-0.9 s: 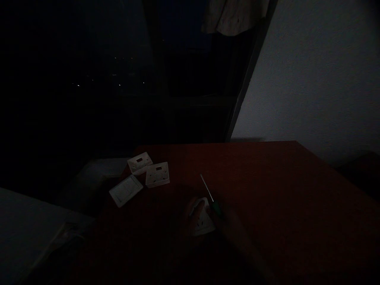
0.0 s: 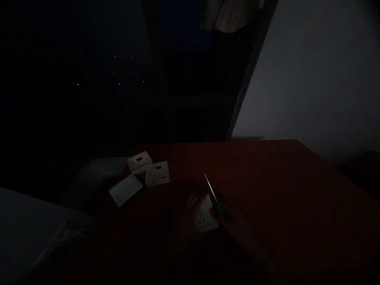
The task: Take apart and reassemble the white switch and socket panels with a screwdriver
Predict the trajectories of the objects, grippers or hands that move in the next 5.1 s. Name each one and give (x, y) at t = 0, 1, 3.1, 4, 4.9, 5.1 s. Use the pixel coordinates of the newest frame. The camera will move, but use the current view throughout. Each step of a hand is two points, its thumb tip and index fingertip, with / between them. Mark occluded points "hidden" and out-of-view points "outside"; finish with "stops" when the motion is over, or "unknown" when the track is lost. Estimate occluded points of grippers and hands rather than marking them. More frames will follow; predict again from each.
green-handled screwdriver: (216, 200) (228, 199) (169, 192) (167, 186) stops
white five-hole socket panel: (203, 214) (203, 211) (132, 214) stops
left hand: (204, 229)/(205, 195) (200, 225)/(203, 209) (192, 240)/(192, 228) (206, 205)/(210, 208) stops
right hand: (214, 210)/(211, 214) (218, 210)/(216, 209) (178, 200)/(172, 190) (212, 206)/(209, 214) stops

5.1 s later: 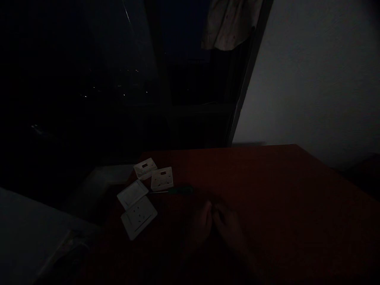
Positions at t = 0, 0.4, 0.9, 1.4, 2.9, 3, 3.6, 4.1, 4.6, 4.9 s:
left hand: (209, 209)/(214, 210) (209, 209)/(214, 208) (208, 209)/(213, 211) (208, 209)/(213, 211) (216, 214)/(213, 212) stops

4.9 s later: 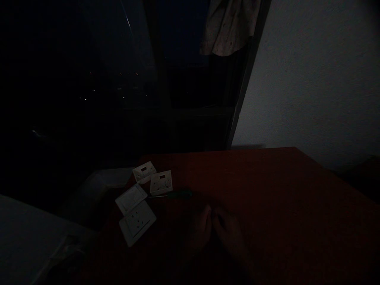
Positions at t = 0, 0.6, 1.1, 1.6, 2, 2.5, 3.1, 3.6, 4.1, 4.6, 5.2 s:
green-handled screwdriver: (170, 195) (170, 195) (170, 195) (170, 195) (170, 195) (170, 195) (170, 195) (170, 195) (176, 194) (183, 196) (213, 204)
left hand: (217, 217)/(214, 219) (215, 218)/(213, 215) (215, 217)/(213, 217) (215, 218)/(213, 215) (216, 216)/(214, 218) (216, 215)/(215, 218) (214, 214)/(214, 219) (202, 208)/(204, 211) (169, 199)/(174, 195) (180, 201)/(187, 195) (206, 203)/(211, 197)
right hand: (214, 215)/(211, 223) (214, 215)/(212, 224) (214, 215)/(211, 223) (214, 215)/(211, 222) (214, 215)/(211, 223) (214, 214)/(211, 223) (214, 214)/(211, 223) (214, 216)/(210, 222) (213, 218)/(210, 224) (217, 213)/(212, 218) (217, 211)/(212, 205)

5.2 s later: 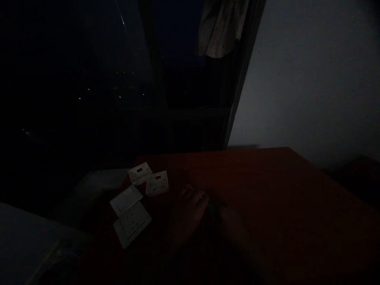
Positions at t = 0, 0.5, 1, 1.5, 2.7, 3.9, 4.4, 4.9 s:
green-handled screwdriver: (208, 204) (222, 201) (224, 200) (225, 200) (227, 200) (226, 200) (225, 242) (221, 248)
white five-hole socket panel: (132, 224) (132, 224) (132, 224) (132, 224) hidden hidden (183, 211) (187, 209)
white square mounting box: (157, 183) (158, 183) (189, 190) (211, 206) stops
left hand: (201, 203)/(206, 198) (154, 192)/(157, 190) (183, 204)/(189, 203) (209, 221)/(213, 217) unknown
right hand: (212, 211)/(207, 205) (217, 208)/(218, 216) (219, 207)/(219, 214) (225, 209)/(223, 205) (228, 209)/(225, 203) (229, 209)/(226, 204) (234, 254)/(230, 236) (231, 267)/(223, 244)

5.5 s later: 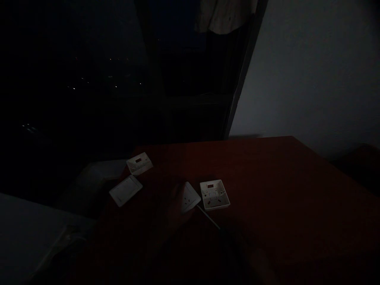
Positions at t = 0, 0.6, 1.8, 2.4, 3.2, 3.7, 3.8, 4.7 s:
green-handled screwdriver: (220, 229) (221, 228) (218, 222) (232, 206) (225, 188) stops
white five-hole socket panel: (188, 199) (187, 197) (190, 199) (191, 199) (210, 193) stops
left hand: (189, 208)/(187, 183) (189, 206)/(185, 183) (178, 187)/(185, 166) (197, 208)/(188, 185) (213, 208)/(212, 180) (215, 208)/(216, 182) stops
right hand: (230, 244)/(223, 226) (230, 242)/(224, 224) (227, 232)/(220, 221) (237, 216)/(234, 207) (225, 195)/(221, 194) stops

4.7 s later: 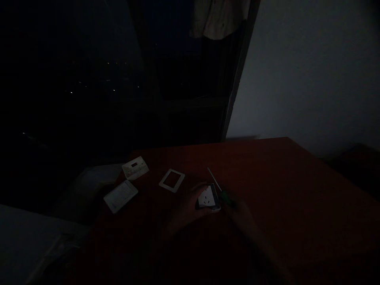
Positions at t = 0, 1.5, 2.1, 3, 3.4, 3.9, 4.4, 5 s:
green-handled screwdriver: (222, 192) (225, 191) (225, 191) (225, 191) (225, 191) (225, 191) (229, 187) (233, 176)
right hand: (221, 200)/(216, 198) (222, 199)/(220, 199) (223, 200)/(220, 200) (224, 200)/(220, 201) (224, 201)/(220, 199) (223, 201)/(220, 199) (234, 199)/(230, 189) (244, 173)/(245, 164)

